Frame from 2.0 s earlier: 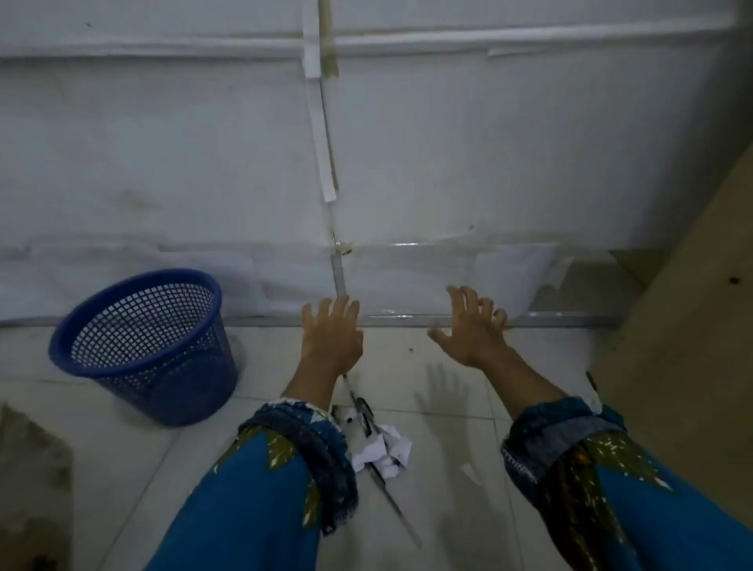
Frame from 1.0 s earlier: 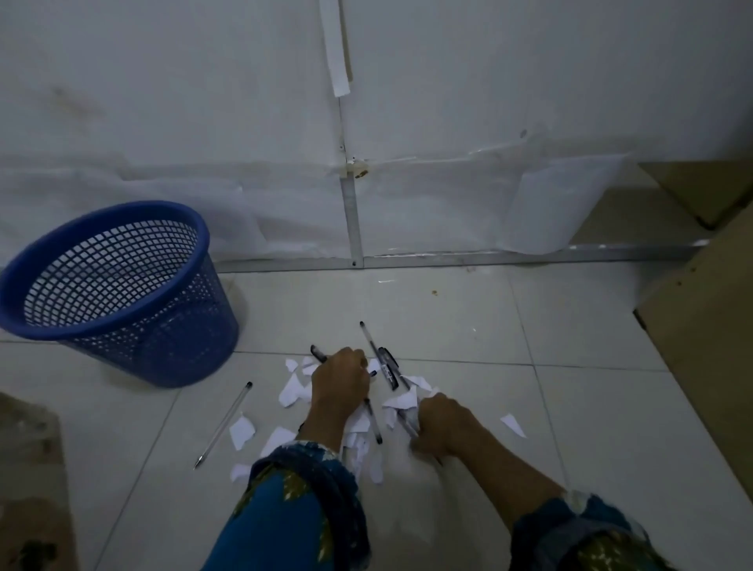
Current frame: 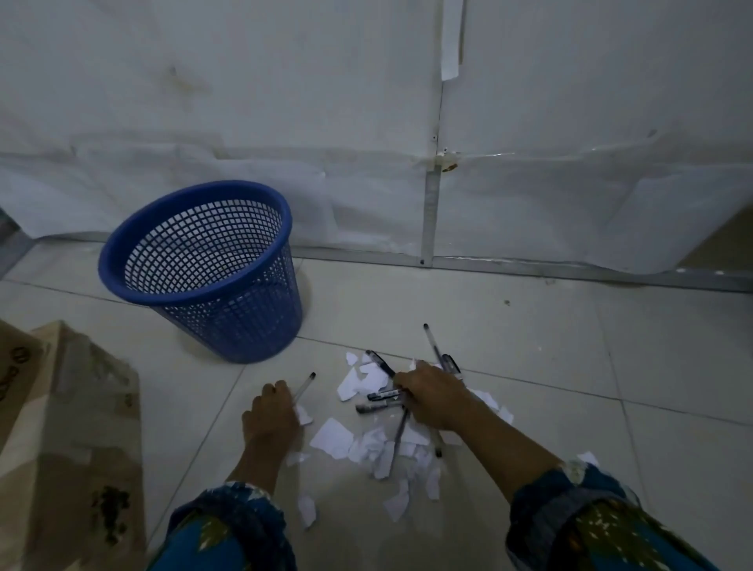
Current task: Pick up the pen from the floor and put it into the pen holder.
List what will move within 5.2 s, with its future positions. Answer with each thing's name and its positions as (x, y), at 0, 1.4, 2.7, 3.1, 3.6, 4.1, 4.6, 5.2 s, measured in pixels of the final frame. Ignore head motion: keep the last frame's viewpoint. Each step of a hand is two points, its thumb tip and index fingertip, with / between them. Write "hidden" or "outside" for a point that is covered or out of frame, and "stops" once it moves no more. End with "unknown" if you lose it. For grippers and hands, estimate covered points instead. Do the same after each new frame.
bunch of black-capped pens: (393, 400) (494, 364) outside outside hidden hidden hidden hidden
bunch of black-capped pens: (289, 401) (401, 365) (669, 39) outside hidden hidden hidden hidden
left hand: (299, 409)/(285, 393) (401, 371)/(383, 376) (609, 80)/(622, 81) outside unknown
right hand: (410, 392)/(398, 384) (472, 366)/(494, 384) outside outside unknown

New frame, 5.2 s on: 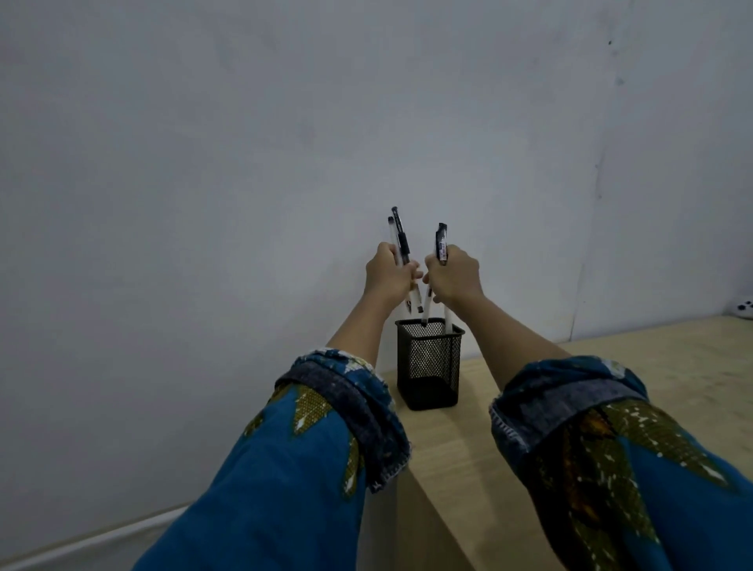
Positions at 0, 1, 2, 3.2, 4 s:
bunch of black-capped pens: (439, 273) (433, 358) (433, 358) hidden hidden
bunch of black-capped pens: (405, 260) (421, 353) (421, 353) hidden hidden
bunch of clear pens: (382, 396) (352, 392) outside hidden hidden
left hand: (410, 263)/(404, 254) (386, 258)/(383, 249) outside outside outside
right hand: (430, 255)/(428, 263) (405, 255)/(421, 246) outside/(154, 564) outside outside

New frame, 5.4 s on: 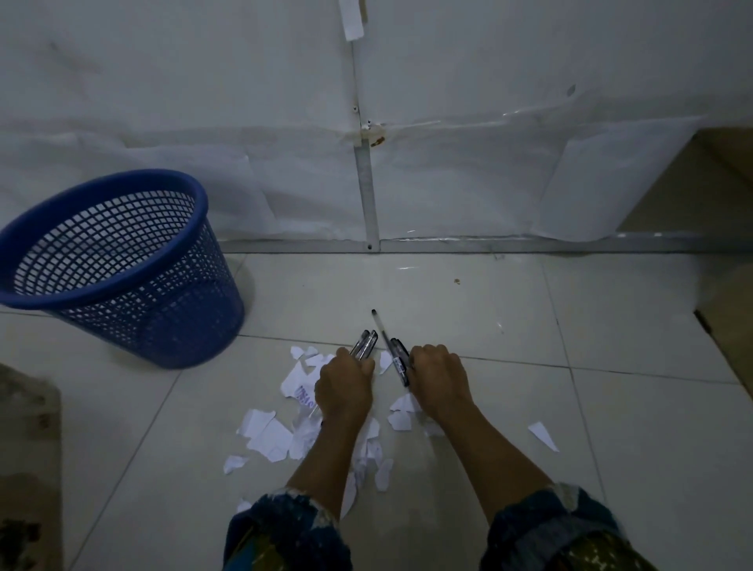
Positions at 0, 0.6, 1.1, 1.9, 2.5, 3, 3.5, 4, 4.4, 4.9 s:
bunch of clear pens: hidden hidden (389, 357) (374, 330) (330, 246) outside hidden hidden hidden hidden
clear pen with black cap: (407, 363) (415, 348) (468, 341) (491, 325) (544, 283) outside hidden hidden hidden hidden
left hand: (360, 355)/(352, 366) (354, 334)/(352, 344) (387, 355)/(393, 351) (372, 350)/(383, 324) (335, 248)/(326, 252) outside unknown
right hand: (420, 360)/(417, 357) (419, 344)/(409, 342) (469, 332)/(459, 331) (484, 310)/(473, 310) (510, 240)/(490, 252) outside unknown

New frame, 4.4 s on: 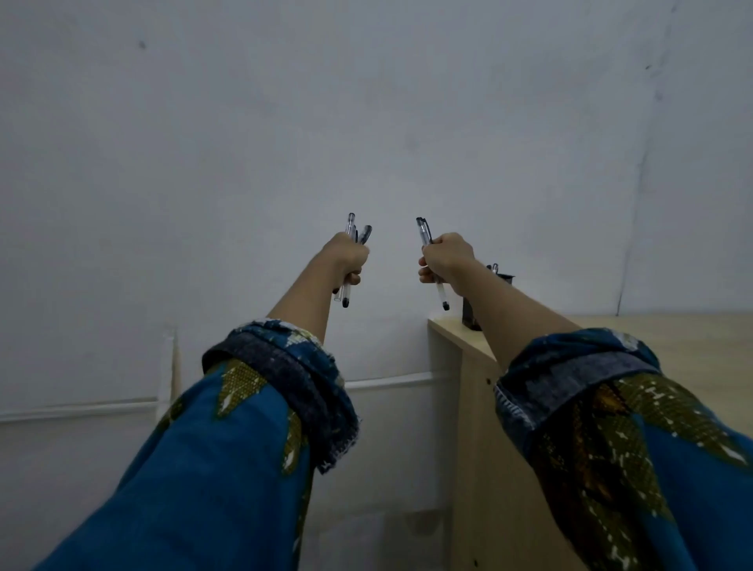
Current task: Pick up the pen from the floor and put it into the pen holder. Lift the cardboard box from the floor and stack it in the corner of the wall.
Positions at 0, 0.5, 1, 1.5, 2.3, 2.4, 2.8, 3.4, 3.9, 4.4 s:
bunch of clear pens: (351, 259) (437, 229) (479, 214) (484, 251) (478, 275) (478, 275) (478, 275) (478, 275) hidden hidden
clear pen with black cap: (432, 263) (488, 240) (501, 234) (498, 251) hidden hidden hidden hidden hidden hidden
left hand: (360, 252)/(359, 252) (440, 221)/(442, 225) (475, 222)/(475, 217) (490, 248)/(488, 235) (450, 226)/(447, 230) (434, 229)/(431, 231) (357, 287)/(349, 277) (229, 431)/(230, 404) outside outside
right hand: (429, 250)/(426, 250) (486, 234)/(481, 234) (498, 225)/(495, 227) (494, 246)/(491, 244) (458, 224)/(476, 219) (445, 227)/(462, 219) (381, 282)/(405, 267) (268, 446)/(304, 402) outside/(206, 564) outside

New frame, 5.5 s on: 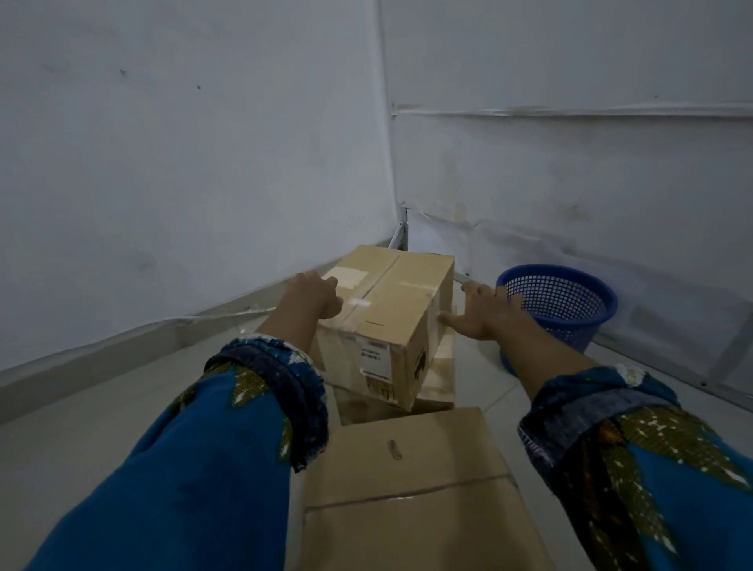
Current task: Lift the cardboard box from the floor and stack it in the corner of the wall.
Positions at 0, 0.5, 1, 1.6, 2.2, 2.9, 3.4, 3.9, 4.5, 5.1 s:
brown cardboard box with white label: (386, 320) (357, 313) (341, 314) (347, 317) (353, 316) (354, 312) (338, 316) (244, 302) (47, 339) outside
left hand: (338, 297)/(328, 279) (322, 315)/(304, 288) (310, 312)/(308, 295) (307, 294)/(282, 285) (338, 305)/(294, 311) (326, 299)/(291, 295) (302, 297)/(279, 282) (200, 283)/(196, 271) outside outside
right hand: (436, 313)/(467, 280) (380, 315)/(417, 305) (385, 314)/(405, 331) (386, 295)/(425, 285) (383, 277)/(421, 261) (384, 279)/(438, 260) (376, 287)/(440, 282) (277, 271)/(343, 266) (86, 306)/(169, 293) outside/(58, 365)

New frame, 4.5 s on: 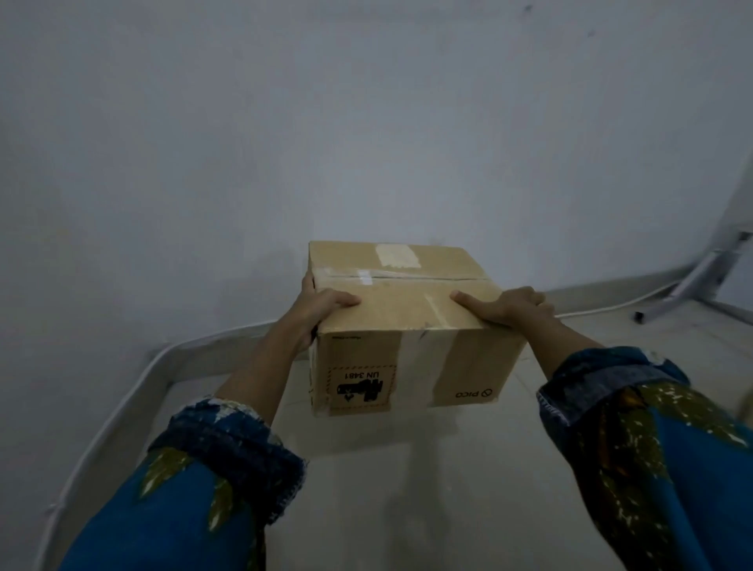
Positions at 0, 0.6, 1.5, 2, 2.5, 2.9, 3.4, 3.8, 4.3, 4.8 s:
brown cardboard box with white label: (409, 326) (255, 388) (227, 393) (220, 390) (220, 390) (220, 390) hidden hidden hidden hidden
cardboard box with torn pale top: outside outside outside outside outside outside outside outside outside (733, 443)
left hand: (360, 300)/(327, 272) (212, 384)/(191, 361) (191, 390)/(178, 359) (332, 326)/(329, 299) (500, 347)/(491, 319) (630, 412)/(618, 376) outside outside outside/(681, 422) (726, 475)/(633, 404)
right hand: (450, 295)/(519, 296) (296, 365)/(362, 346) (276, 402)/(303, 365) (370, 328)/(404, 300) (527, 343)/(571, 316) (669, 420)/(730, 401) outside outside outside outside

